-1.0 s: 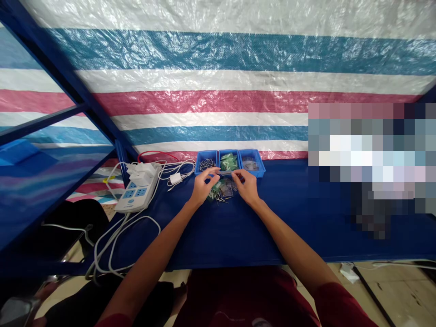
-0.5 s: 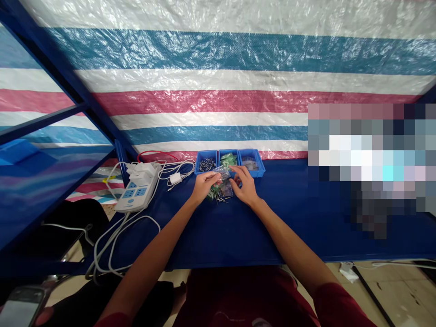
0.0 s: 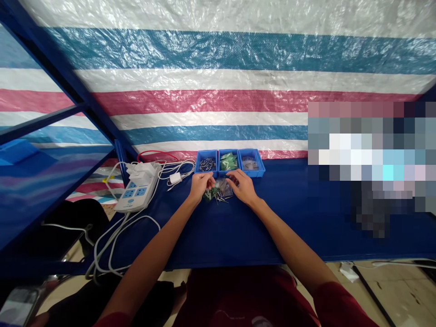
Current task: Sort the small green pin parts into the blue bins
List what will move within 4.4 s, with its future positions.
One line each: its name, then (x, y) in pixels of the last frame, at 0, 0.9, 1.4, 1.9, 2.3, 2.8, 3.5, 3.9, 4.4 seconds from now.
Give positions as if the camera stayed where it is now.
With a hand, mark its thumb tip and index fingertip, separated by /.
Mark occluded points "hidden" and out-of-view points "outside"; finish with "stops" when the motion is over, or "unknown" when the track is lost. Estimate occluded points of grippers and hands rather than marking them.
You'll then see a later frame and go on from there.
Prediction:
small clear plastic bag: (222, 183) (223, 184) (224, 184) (225, 181) (245, 173) hidden hidden hidden hidden
left hand: (213, 172)/(214, 183) (216, 177)/(219, 177) (215, 175)/(219, 174) (215, 173)/(218, 172) (217, 176)/(220, 175) (218, 176)/(221, 175) stops
right hand: (228, 179)/(225, 178) (227, 186)/(221, 182) (229, 182)/(224, 182) (230, 177)/(226, 177) (243, 167)/(242, 167) (232, 181)/(231, 183) (229, 178)/(229, 178) stops

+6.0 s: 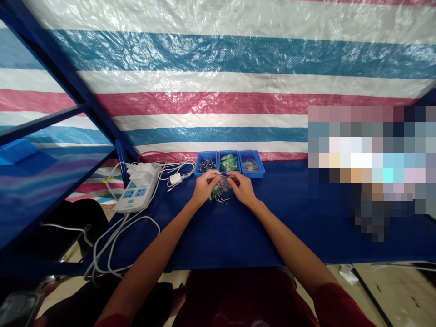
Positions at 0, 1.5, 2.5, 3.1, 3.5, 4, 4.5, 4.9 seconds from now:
small clear plastic bag: (223, 180) (246, 161) hidden hidden hidden hidden hidden hidden
small clear plastic bag: hidden hidden (226, 183) (225, 183) (225, 184) (225, 178) (226, 171) (225, 179)
left hand: (221, 177)/(220, 175) (216, 175)/(218, 175) (220, 178)/(222, 176) (223, 181)/(224, 181) (222, 182)/(224, 181) (222, 179)/(219, 174) (224, 171)/(225, 171) (223, 175)/(219, 166)
right hand: (228, 180)/(225, 175) (240, 168)/(239, 166) (232, 178)/(228, 179) (227, 180)/(226, 182) (229, 179)/(226, 182) (230, 182)/(225, 177) (230, 169)/(227, 170) (230, 179)/(223, 172)

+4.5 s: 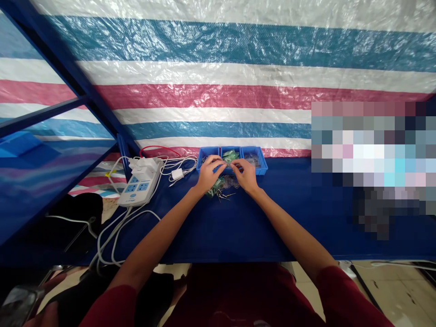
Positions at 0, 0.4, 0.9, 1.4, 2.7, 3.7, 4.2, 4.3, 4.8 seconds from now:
small clear plastic bag: (228, 167) (227, 175) (227, 173) (227, 174) (230, 181) (228, 175) (229, 172) stops
left hand: (226, 166)/(227, 167) (225, 171)/(221, 162) (227, 175)/(226, 172) (225, 172)/(222, 168) (220, 171)/(222, 170) (223, 174)/(224, 176) (227, 176)/(226, 173) (226, 175)/(224, 169) (226, 174)/(225, 168)
right hand: (232, 165)/(229, 166) (232, 174)/(226, 167) (230, 173)/(227, 172) (233, 176)/(226, 170) (238, 184)/(243, 182) (232, 174)/(232, 169) (233, 174)/(231, 171) (233, 175)/(230, 170) (232, 174)/(229, 174)

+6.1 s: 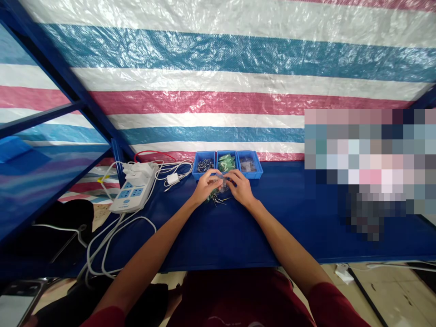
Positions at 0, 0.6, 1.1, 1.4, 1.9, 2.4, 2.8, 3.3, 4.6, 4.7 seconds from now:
small clear plastic bag: (222, 178) (222, 181) (223, 180) (224, 180) (222, 179) (220, 179) (239, 161) (247, 164) hidden hidden
left hand: (223, 180)/(221, 175) (221, 178)/(221, 180) (219, 176)/(221, 175) (222, 180)/(221, 179) (221, 177)/(221, 176) (219, 175)/(213, 170) (212, 171)/(213, 174) (220, 201)/(218, 178) (224, 194)/(221, 181) (224, 195)/(221, 182)
right hand: (228, 180)/(222, 178) (226, 181)/(223, 179) (226, 179)/(221, 178) (228, 178)/(223, 176) (226, 179)/(223, 179) (225, 181)/(221, 176) (239, 167)/(238, 168) (231, 184)/(230, 180) (235, 190)/(234, 189) (233, 191)/(233, 189)

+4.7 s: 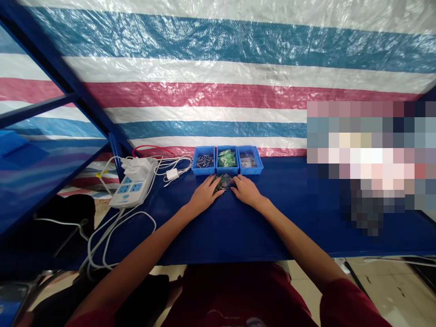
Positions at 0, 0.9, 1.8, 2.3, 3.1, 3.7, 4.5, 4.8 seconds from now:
small thin pin part: hidden (226, 197) (226, 197) (226, 197) (226, 197) (226, 197) (225, 199) (223, 174)
left hand: (223, 190)/(221, 178) (224, 172)/(226, 169) (219, 171)/(219, 172) (222, 173)/(223, 172) (220, 174)/(222, 170) (223, 176)/(224, 175) (214, 171)/(218, 169) (217, 174)/(221, 170)
right hand: (233, 187)/(232, 184) (230, 170)/(228, 172) (224, 168)/(224, 171) (226, 172)/(225, 176) (230, 169)/(227, 171) (227, 171)/(226, 178) (230, 200)/(229, 199) (228, 178)/(225, 179)

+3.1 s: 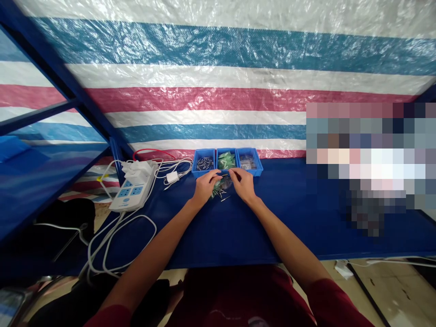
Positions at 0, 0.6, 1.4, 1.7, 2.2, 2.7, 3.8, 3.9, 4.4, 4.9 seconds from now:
small thin pin part: (223, 199) (223, 199) (225, 201) (222, 177) (223, 176) (223, 170) (222, 171) (222, 170) (223, 173) (222, 174)
right hand: (230, 171)/(227, 173) (227, 173)/(226, 180) (231, 202)/(230, 201) (228, 180)/(226, 182) (227, 177)/(224, 178) (224, 169)/(223, 172) (225, 170)/(222, 173) (225, 170)/(222, 173) (225, 172)/(224, 175) (227, 174)/(224, 176)

